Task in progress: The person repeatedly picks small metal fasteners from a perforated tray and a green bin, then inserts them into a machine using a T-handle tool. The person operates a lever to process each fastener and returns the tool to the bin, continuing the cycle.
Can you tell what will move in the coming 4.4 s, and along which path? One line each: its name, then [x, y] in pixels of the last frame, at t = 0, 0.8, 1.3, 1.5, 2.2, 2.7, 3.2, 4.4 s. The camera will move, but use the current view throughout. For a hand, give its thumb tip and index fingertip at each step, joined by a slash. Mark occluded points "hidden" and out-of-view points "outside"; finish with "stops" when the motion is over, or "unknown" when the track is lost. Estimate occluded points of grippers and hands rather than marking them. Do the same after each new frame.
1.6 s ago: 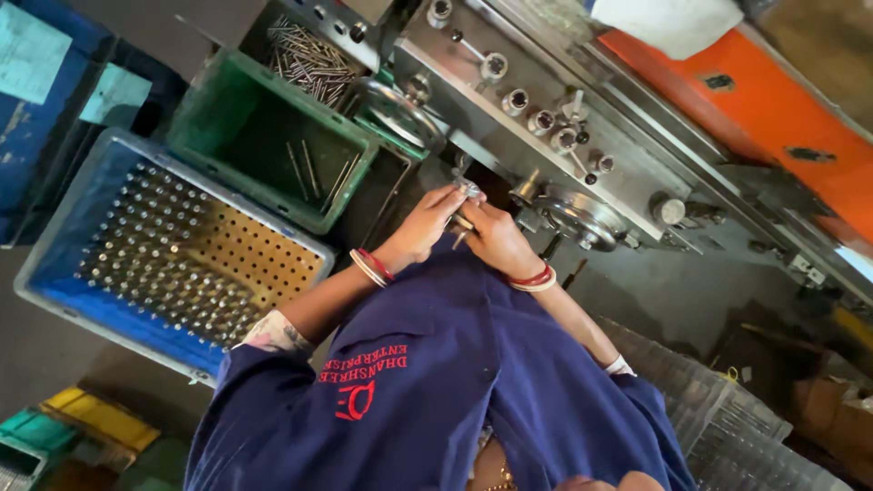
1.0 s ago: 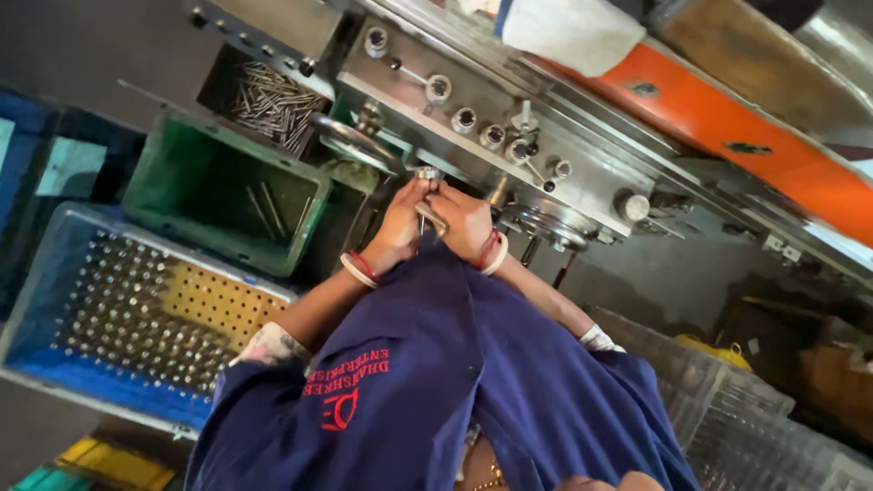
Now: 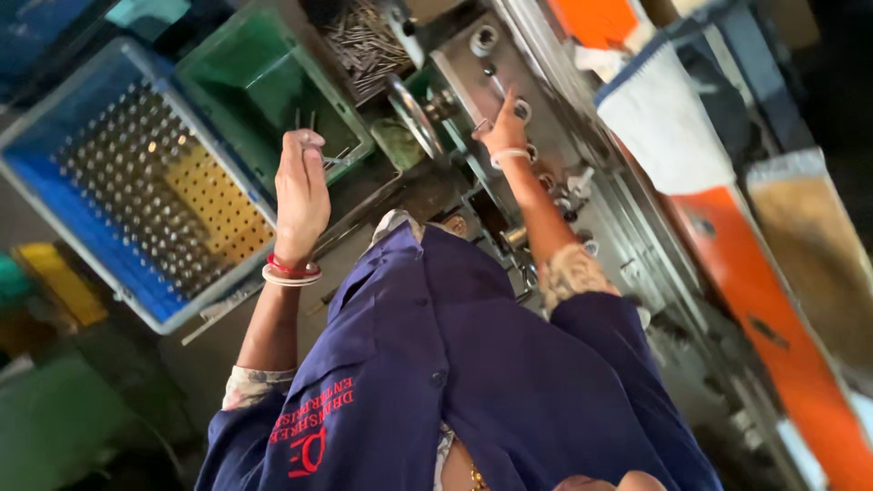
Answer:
metal hex key: [483, 127] [381, 130] [370, 112] [350, 100] [345, 114] [376, 131] [351, 122] [402, 173]
steel clamp collar: [308, 139] [338, 133] [336, 91] [341, 88] hidden hidden [288, 121] [364, 140]
thin steel shaft: [327, 160] [330, 162] [332, 164] [332, 164] [335, 135] [324, 130] stops
thin steel shaft: hidden hidden hidden hidden hidden hidden [320, 120] [376, 163]
left hand: [313, 144]/[316, 144] [354, 104]/[359, 129] [349, 71]/[354, 88] [330, 61]/[340, 84] [194, 152]/[190, 170] [169, 141]/[176, 142] [273, 99]/[287, 116] [388, 136]/[386, 142]
right hand: [467, 129]/[509, 70] [396, 125]/[398, 152] [385, 95]/[386, 121] [353, 101]/[360, 101] [351, 128]/[337, 112] [371, 138]/[366, 125] [347, 129]/[348, 129] [400, 187]/[403, 177]

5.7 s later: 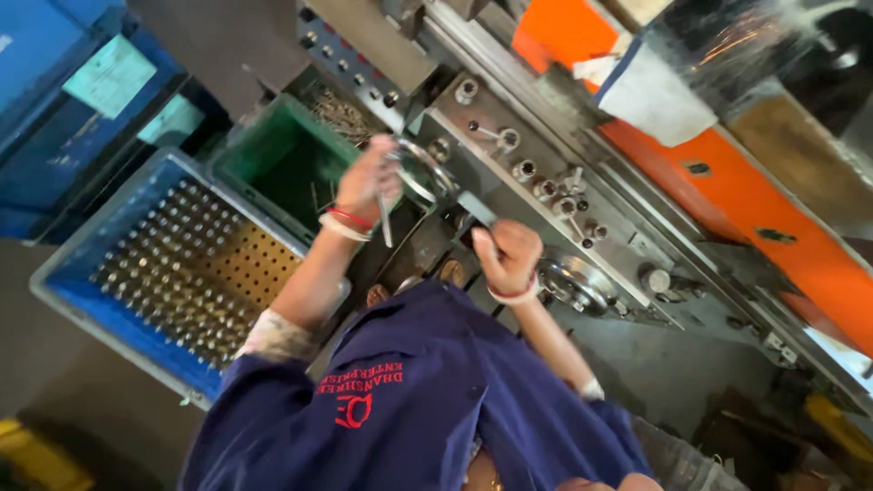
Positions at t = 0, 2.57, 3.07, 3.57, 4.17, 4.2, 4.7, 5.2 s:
metal hex key: [476, 210] hidden hidden hidden outside outside outside outside
thin steel shaft: [385, 218] hidden hidden [744, 93] [736, 85] [737, 86] [733, 87] [740, 86]
left hand: [383, 148]/[391, 157] [742, 89]/[736, 91] [741, 81]/[753, 76] outside/[802, 19] outside outside outside/[800, 1] outside/[797, 5]
right hand: [482, 234]/[502, 256] outside outside unknown

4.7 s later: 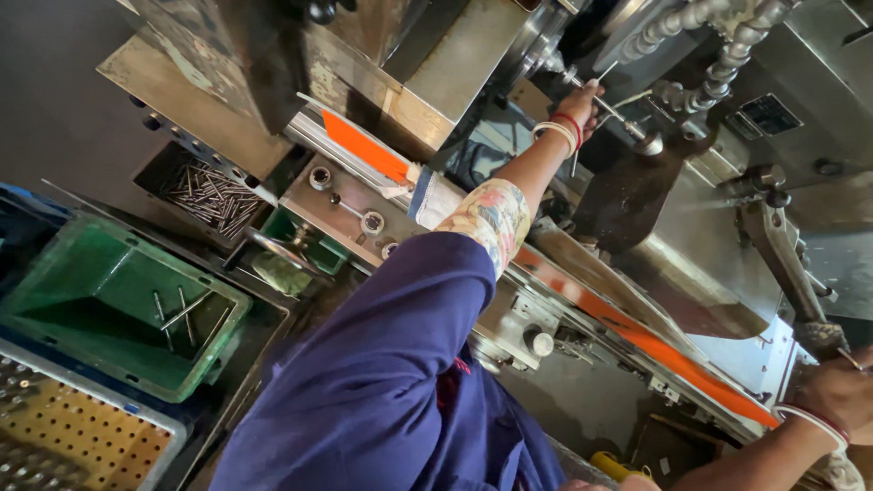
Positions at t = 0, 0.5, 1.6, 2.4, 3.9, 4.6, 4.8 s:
metal hex key: [850, 360] [851, 360] hidden hidden hidden [263, 243] [204, 236]
steel clamp collar: [570, 78] [574, 79] [571, 79] [543, 84] hidden [166, 221] [160, 231]
thin steel shaft: [574, 158] [579, 157] [581, 154] [550, 97] hidden hidden hidden
thin steel shaft: [608, 109] [610, 110] [606, 110] hidden hidden [211, 284] [204, 289]
left hand: [604, 62]/[616, 79] [605, 51]/[614, 83] [594, 57]/[584, 75] [580, 63]/[578, 81] [624, 102]/[630, 94] [175, 197]/[190, 212] [171, 211]/[184, 225]

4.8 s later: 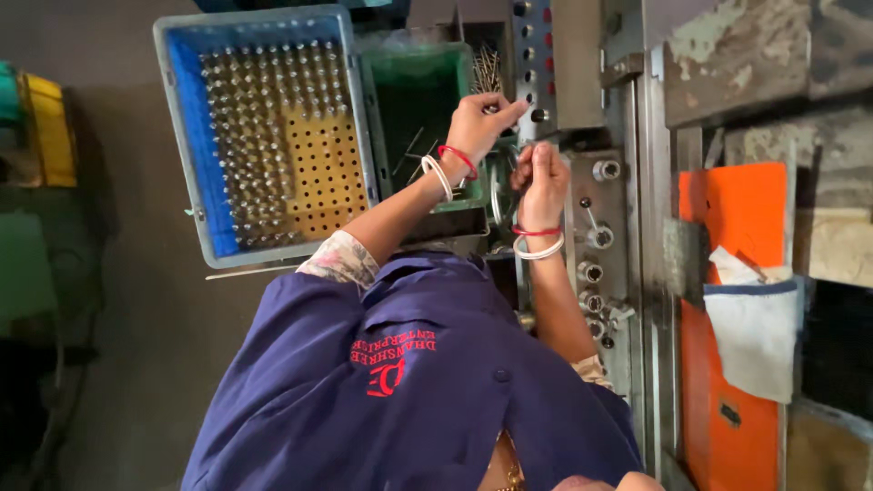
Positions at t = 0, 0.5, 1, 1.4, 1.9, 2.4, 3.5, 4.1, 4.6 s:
metal hex key: [525, 145] [496, 122] [462, 120] [428, 133] [447, 162] [449, 143] [473, 226] [453, 228] [470, 168]
steel clamp collar: [492, 108] [468, 102] [450, 105] [405, 88] [383, 109] [363, 129] [452, 187] [448, 201] [438, 140]
thin steel shaft: [471, 171] [451, 165] [432, 159] [424, 132] [423, 151] hidden hidden hidden hidden
thin steel shaft: hidden hidden hidden hidden hidden [398, 149] [466, 204] [434, 200] [406, 197]
left hand: [521, 105]/[511, 120] [495, 93]/[479, 102] [466, 86]/[461, 106] [405, 64]/[412, 90] [317, 109]/[320, 114] [379, 127]/[371, 131] [475, 190]/[469, 189] [471, 205]/[461, 219] [456, 135]/[444, 155]
right hand: [543, 145]/[523, 163] [513, 124]/[500, 144] [468, 120]/[468, 131] [424, 142]/[427, 133] [441, 170]/[445, 160] [442, 168]/[445, 151] [474, 239]/[477, 237] [454, 242]/[461, 244] [467, 174]/[475, 203]

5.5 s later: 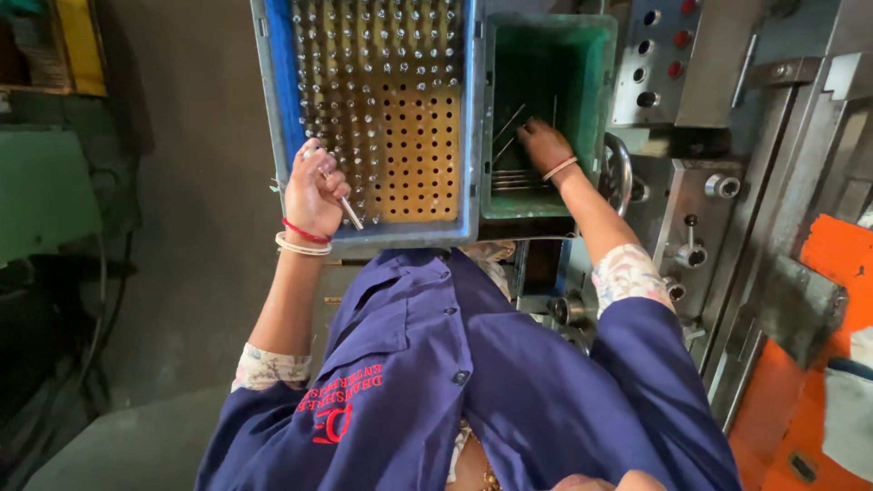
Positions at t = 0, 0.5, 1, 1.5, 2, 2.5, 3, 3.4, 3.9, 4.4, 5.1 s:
steel clamp collar: [318, 161] [330, 165] [335, 171] [330, 179] [329, 183] [352, 173] [351, 165] [356, 158] [357, 153] [368, 163] [343, 188]
thin steel shaft: [346, 209] [356, 216] [362, 220] [360, 229] [358, 234] [375, 226] [375, 219] [381, 208] [382, 203] [391, 212] [368, 239]
left hand: [321, 154]/[315, 141] [332, 157]/[328, 145] [340, 161]/[335, 148] [339, 171]/[333, 157] [335, 175]/[328, 162] [355, 168]/[350, 154] [358, 164]/[353, 152] [364, 149]/[358, 141] [365, 146]/[359, 135] [378, 152]/[368, 150] [349, 182]/[343, 168]
right hand: [518, 130]/[511, 124] [495, 97]/[509, 107] [491, 111]/[500, 103] [539, 118]/[539, 116] [530, 109]/[530, 118] [530, 161]/[535, 163] [528, 165]/[532, 168] [527, 161]/[532, 164] [533, 158]/[535, 160] [507, 161]/[511, 161] [491, 134]/[490, 124]

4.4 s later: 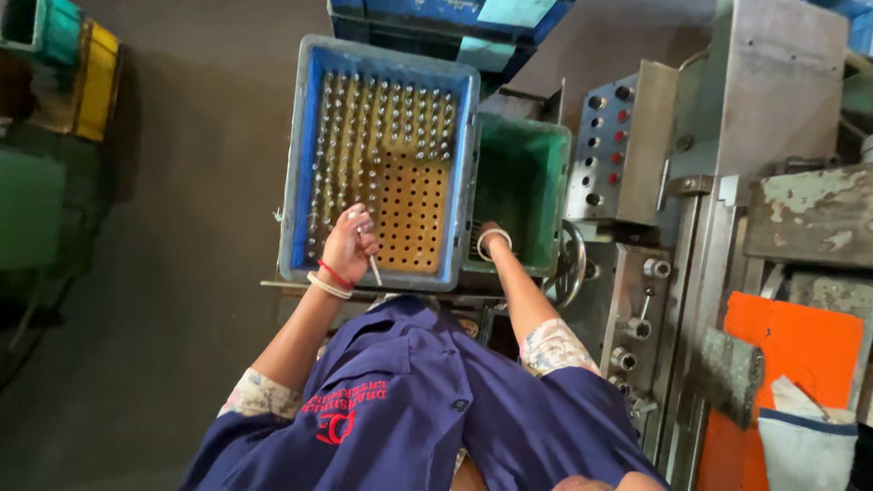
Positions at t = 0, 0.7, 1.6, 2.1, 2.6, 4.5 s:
metal hex key: hidden hidden [495, 214] hidden hidden outside
steel clamp collar: [359, 218] [332, 236] [385, 209] outside hidden outside
thin steel shaft: [372, 265] [348, 286] [377, 256] hidden hidden hidden
left hand: [370, 210]/[361, 208] [340, 231]/[336, 220] [390, 199]/[393, 202] outside outside outside
right hand: [477, 239]/[479, 241] [465, 213]/[465, 205] [492, 211]/[490, 205] outside outside outside

